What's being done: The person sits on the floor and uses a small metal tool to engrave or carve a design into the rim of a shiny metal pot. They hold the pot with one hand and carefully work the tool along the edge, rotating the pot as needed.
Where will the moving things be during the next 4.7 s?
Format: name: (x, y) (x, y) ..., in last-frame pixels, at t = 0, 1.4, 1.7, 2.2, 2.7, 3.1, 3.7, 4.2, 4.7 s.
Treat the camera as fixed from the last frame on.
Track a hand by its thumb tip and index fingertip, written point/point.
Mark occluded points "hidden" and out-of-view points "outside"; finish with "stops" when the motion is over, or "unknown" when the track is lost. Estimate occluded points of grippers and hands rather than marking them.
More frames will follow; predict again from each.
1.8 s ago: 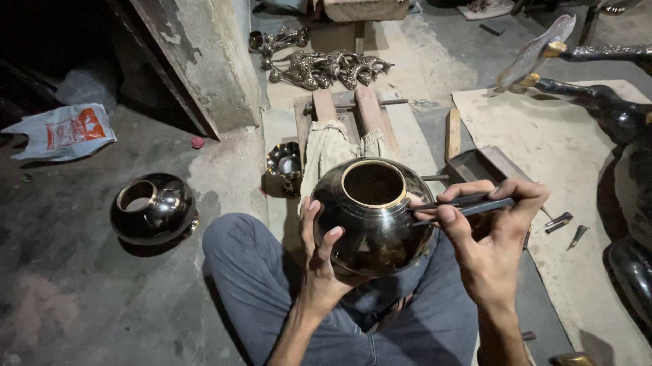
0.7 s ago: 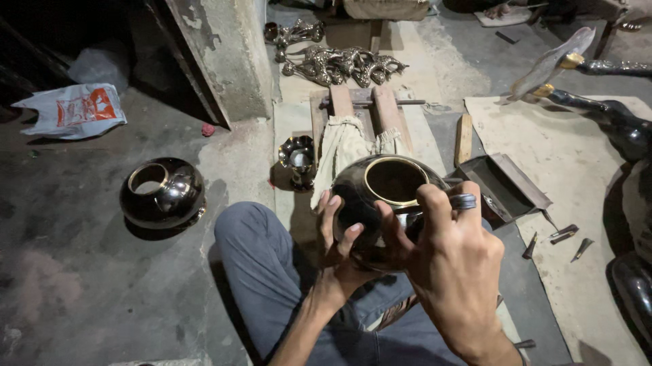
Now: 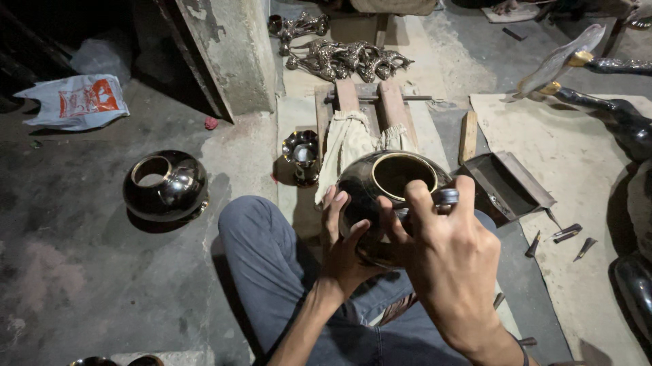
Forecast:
dark metal divider tool: (438, 198) (486, 139) (503, 196) (499, 202) (498, 203) (503, 202) (457, 197) (498, 192) (480, 137)
left hand: (398, 259)/(365, 219) (398, 247)/(355, 207) (391, 242)/(336, 199) (392, 243)/(338, 200) (393, 241)/(338, 200) (395, 241)/(340, 202) (397, 241)/(343, 203) (381, 245)/(334, 176) (391, 246)/(372, 218)
right hand: (385, 202)/(417, 189) (532, 132)/(508, 125) (524, 193)/(544, 186) (492, 196)/(530, 195) (484, 198)/(529, 199) (462, 199)/(520, 193) (394, 198)/(433, 187) (452, 193)/(518, 173) (514, 129)/(511, 125)

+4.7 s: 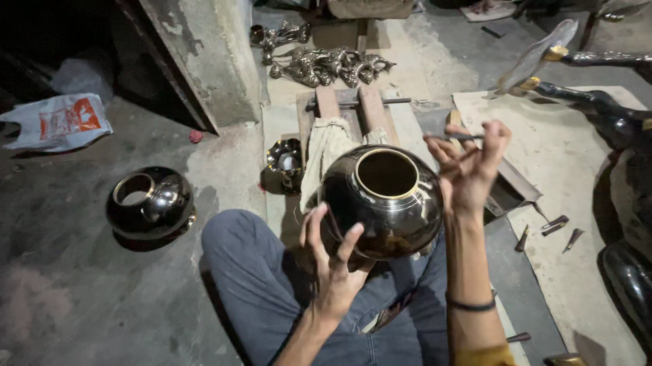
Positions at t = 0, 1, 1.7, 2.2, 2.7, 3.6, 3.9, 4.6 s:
dark metal divider tool: (461, 137) (477, 207) (455, 196) (417, 175) (477, 182) (479, 205) (473, 209) (482, 212)
left hand: (380, 250)/(357, 224) (372, 248)/(342, 198) (372, 242)/(345, 198) (383, 246)/(346, 199) (363, 245)/(323, 168) (376, 249)/(334, 194) (372, 245)/(322, 186) (375, 243)/(330, 185)
right hand: (491, 128)/(490, 123) (456, 203)/(504, 202) (397, 203)/(448, 180) (369, 188)/(395, 167) (432, 173)/(486, 156) (473, 202)/(506, 199) (458, 206)/(500, 206) (427, 198)/(480, 189)

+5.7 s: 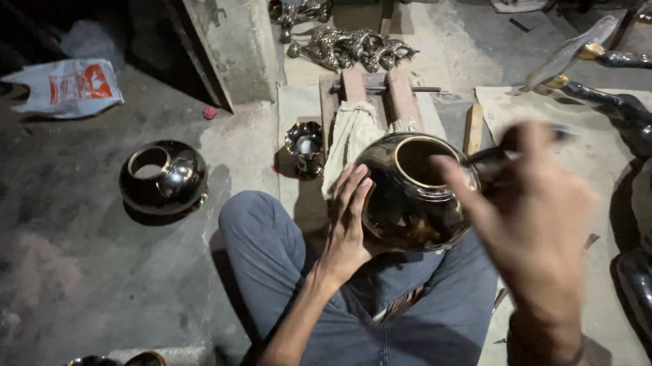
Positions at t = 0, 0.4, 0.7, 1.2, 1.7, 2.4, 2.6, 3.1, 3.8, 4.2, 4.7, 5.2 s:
shiny black metal pot with brass rim: (414, 191) (423, 193) (431, 195) (248, 224) (62, 250) (92, 287) (104, 278) stops
shiny black metal pot with brass rim: (163, 178) (163, 178) (163, 178) (163, 178) (163, 178) (163, 178) (163, 178) (176, 176) (257, 87) (460, 159) (469, 180) (443, 179)
dark metal divider tool: (504, 150) (539, 287) (481, 331) (489, 330) (484, 324) (478, 327) (487, 330) (498, 321) (494, 291) (492, 296) (484, 303) (478, 307)
left hand: (399, 239)/(366, 178) (380, 228)/(412, 190) (367, 229)/(421, 185) (226, 283)/(157, 221) (117, 261)/(53, 200) (130, 280)/(87, 226) (166, 226)/(130, 188) (192, 174)/(167, 139) (211, 136)/(199, 85) (344, 204)/(369, 155) (336, 233)/(384, 210) (354, 223)/(379, 207)
right hand: (454, 164)/(503, 145) (504, 285)/(544, 270) (458, 326)/(476, 292) (479, 308)/(504, 295) (458, 321)/(476, 302) (465, 318)/(477, 315) (478, 306)/(482, 308) (507, 277)/(488, 276) (506, 273)/(489, 272) (479, 280)/(480, 273) (464, 288)/(495, 265) (479, 285)/(455, 298)

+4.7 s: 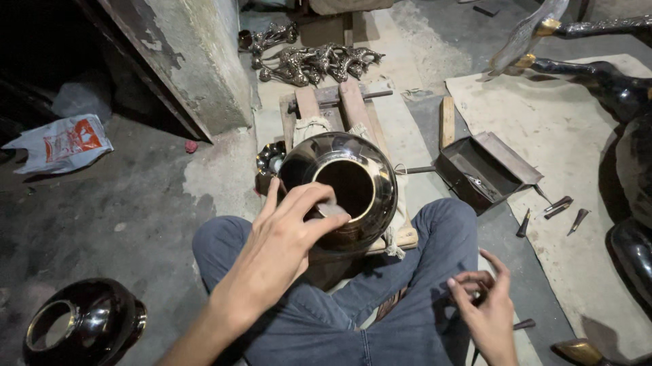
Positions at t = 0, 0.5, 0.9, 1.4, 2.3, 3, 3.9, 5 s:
shiny black metal pot with brass rim: (337, 191) (331, 191) (331, 193) (353, 203) (375, 207) stops
dark metal divider tool: (475, 295) (474, 299) (430, 202) (430, 211) (466, 261) (481, 289) (470, 303) (476, 307)
left hand: (300, 247)/(340, 219) (318, 235)/(336, 216) (308, 233)/(278, 166) (356, 187)/(352, 155) (372, 173)/(376, 154) (367, 172)/(370, 153) stops
right hand: (453, 282)/(482, 255) (471, 277)/(451, 293) (415, 190)/(403, 168) (422, 195)/(407, 178) (456, 245)/(445, 243) (474, 267)/(461, 293) (471, 287)/(471, 289) (466, 317)/(483, 319)

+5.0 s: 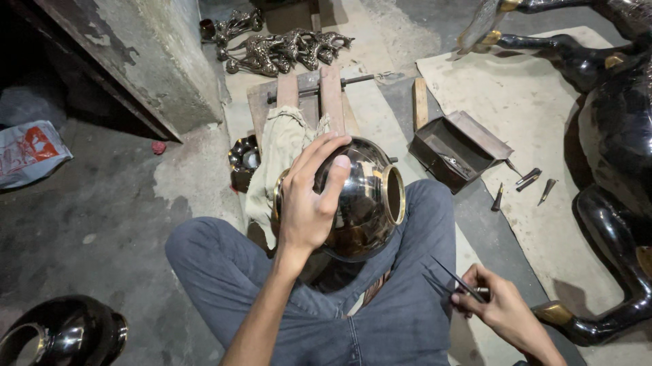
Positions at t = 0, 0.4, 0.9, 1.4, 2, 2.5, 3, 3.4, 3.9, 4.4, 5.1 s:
dark metal divider tool: (458, 283) (497, 258) (421, 228) (469, 230) (464, 222) (449, 222) (445, 217) (443, 216) (442, 215) (437, 210) (438, 209)
right hand: (450, 293)/(466, 294) (490, 261)/(503, 257) (411, 237)/(412, 204) (425, 230)/(424, 235) (422, 222)/(435, 234) (431, 250)/(418, 194) (423, 237)/(415, 191) (418, 237)/(408, 190) (419, 233)/(407, 188) (405, 226)/(397, 184) (436, 226)/(418, 193)

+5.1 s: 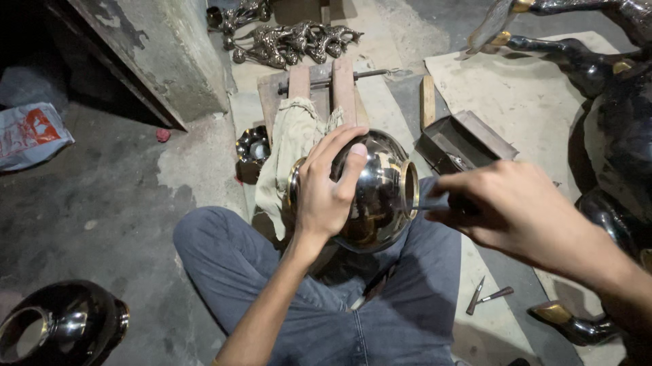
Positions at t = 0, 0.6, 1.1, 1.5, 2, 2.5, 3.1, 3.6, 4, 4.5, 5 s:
dark metal divider tool: (448, 206) (512, 207) (493, 209) (450, 226) (462, 219) (457, 211) (454, 212) (451, 210) (431, 190) (426, 186) (420, 203)
right hand: (446, 223)/(429, 190) (479, 211)/(485, 227) (452, 214)/(474, 234) (448, 246)/(429, 230) (444, 237)/(436, 194) (435, 231)/(424, 188) (436, 234)/(426, 192) (433, 233)/(422, 192) (428, 208)/(430, 180) (422, 203)/(436, 195) (441, 208)/(430, 190)

